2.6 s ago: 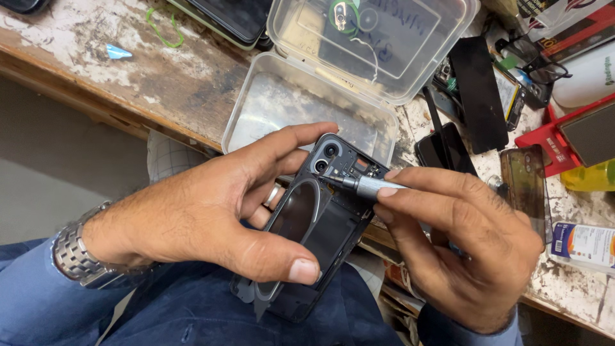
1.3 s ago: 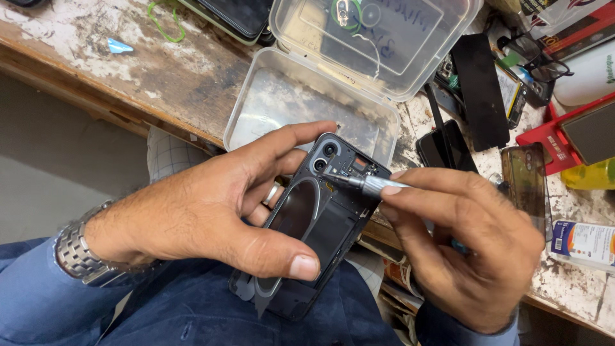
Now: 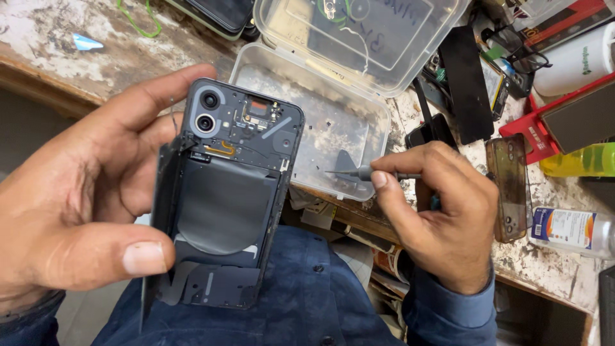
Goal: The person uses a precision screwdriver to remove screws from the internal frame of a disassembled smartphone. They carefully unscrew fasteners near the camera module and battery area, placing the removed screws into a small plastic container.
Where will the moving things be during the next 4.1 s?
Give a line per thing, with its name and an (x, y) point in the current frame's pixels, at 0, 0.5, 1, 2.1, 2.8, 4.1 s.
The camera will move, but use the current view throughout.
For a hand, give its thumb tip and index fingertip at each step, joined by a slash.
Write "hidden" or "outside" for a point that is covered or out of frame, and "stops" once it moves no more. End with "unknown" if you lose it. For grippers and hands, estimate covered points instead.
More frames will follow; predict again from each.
disassembled black smartphone: (231, 195) (236, 200) (208, 225) (219, 228) (215, 228) (244, 215)
silver precision screwdriver: (377, 174) (366, 177) (396, 148) (296, 194) (289, 191) (402, 138)
blue precision screwdriver: (434, 202) (427, 202) (451, 195) (370, 230) (367, 228) (464, 189)
left hand: (182, 243)/(202, 76) (188, 245)/(210, 79) (175, 259)/(217, 92) (190, 268)/(232, 93) (186, 271)/(231, 93) (203, 251)/(225, 92)
right hand: (381, 170)/(383, 163) (374, 173)/(377, 166) (415, 156)/(427, 131) (310, 196)/(320, 170) (303, 193)/(315, 167) (416, 147)/(428, 128)

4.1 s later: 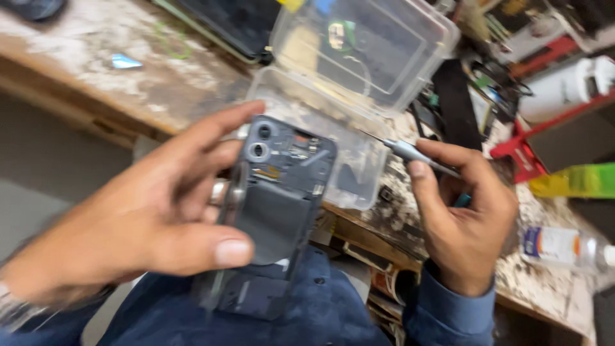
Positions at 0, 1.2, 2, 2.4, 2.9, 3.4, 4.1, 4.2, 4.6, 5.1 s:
disassembled black smartphone: (271, 217) (271, 218) (266, 221) (264, 219) (261, 225) (261, 228) (253, 236) (251, 236) (251, 238) (247, 239)
silver precision screwdriver: (410, 153) (380, 159) stops
blue precision screwdriver: (462, 200) (465, 235) (497, 184) (430, 165) (476, 154) (486, 175) (382, 218) (377, 219) (345, 228) (326, 229)
left hand: (241, 246)/(254, 110) (249, 246)/(257, 105) (247, 250)/(267, 106) (249, 250)/(266, 103) (252, 255)/(273, 110) (259, 257)/(276, 111) (254, 262)/(277, 124) (251, 266)/(277, 125) (250, 267)/(276, 127) (256, 273)/(276, 130)
right hand: (419, 162)/(429, 147) (525, 218)/(478, 209) (570, 171)/(523, 151) (436, 157)/(416, 113) (501, 145)/(480, 117) (445, 175)/(506, 141) (362, 213)/(438, 193) (354, 215)/(430, 196) (324, 220)/(372, 191) (331, 228)/(332, 205)

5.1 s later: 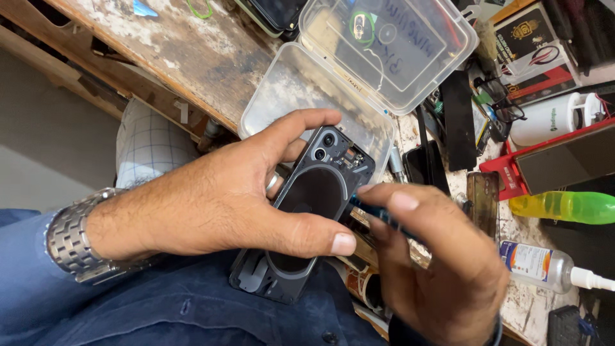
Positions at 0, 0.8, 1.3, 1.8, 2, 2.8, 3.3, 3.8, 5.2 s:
disassembled black smartphone: (304, 214) (306, 215) (301, 214) (300, 214) (301, 216) (307, 216) (320, 214) (322, 217) (311, 225)
blue precision screwdriver: (384, 215) (377, 204) (368, 201) (366, 198) (368, 203) (406, 203) (431, 203) (396, 201) (383, 203)
left hand: (331, 244)/(332, 115) (336, 254)/(338, 119) (335, 254)/(340, 121) (333, 255)/(344, 123) (335, 257)/(344, 125) (337, 260)/(344, 122) (338, 243)/(343, 121) (338, 248)/(345, 124) (343, 267)/(346, 131)
right hand: (379, 216)/(406, 193) (387, 231)/(396, 198) (394, 243)/(387, 191) (387, 248)/(380, 206) (378, 233)/(375, 202) (365, 232)/(378, 198) (404, 202)/(478, 188) (379, 211)/(434, 199) (387, 235)/(406, 195)

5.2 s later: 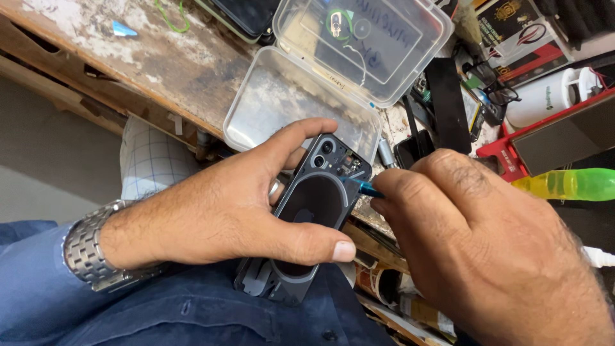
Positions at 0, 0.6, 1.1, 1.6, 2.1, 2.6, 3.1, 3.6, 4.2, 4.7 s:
disassembled black smartphone: (305, 218) (302, 218) (301, 218) (304, 216) (322, 212) (336, 215) (329, 219) (325, 220) (313, 224) (305, 226)
blue precision screwdriver: (371, 190) (372, 186) (363, 187) (364, 189) (448, 191) (413, 193) (374, 186) (366, 187) (364, 203) (376, 205)
left hand: (335, 253)/(331, 127) (333, 251)/(331, 129) (332, 248)/(328, 126) (333, 256)/(329, 127) (330, 262)/(345, 120) (342, 248)/(348, 122) (331, 249)/(341, 125) (328, 250)/(339, 125) (329, 261)/(336, 127) (327, 263)/(334, 133)
right hand: (378, 221)/(391, 181) (372, 217)/(391, 179) (383, 220)/(383, 176) (390, 224)/(389, 179) (433, 193)/(495, 163) (409, 199)/(466, 186) (380, 203)/(432, 191) (370, 207)/(411, 197) (373, 241)/(379, 209) (366, 231)/(379, 197)

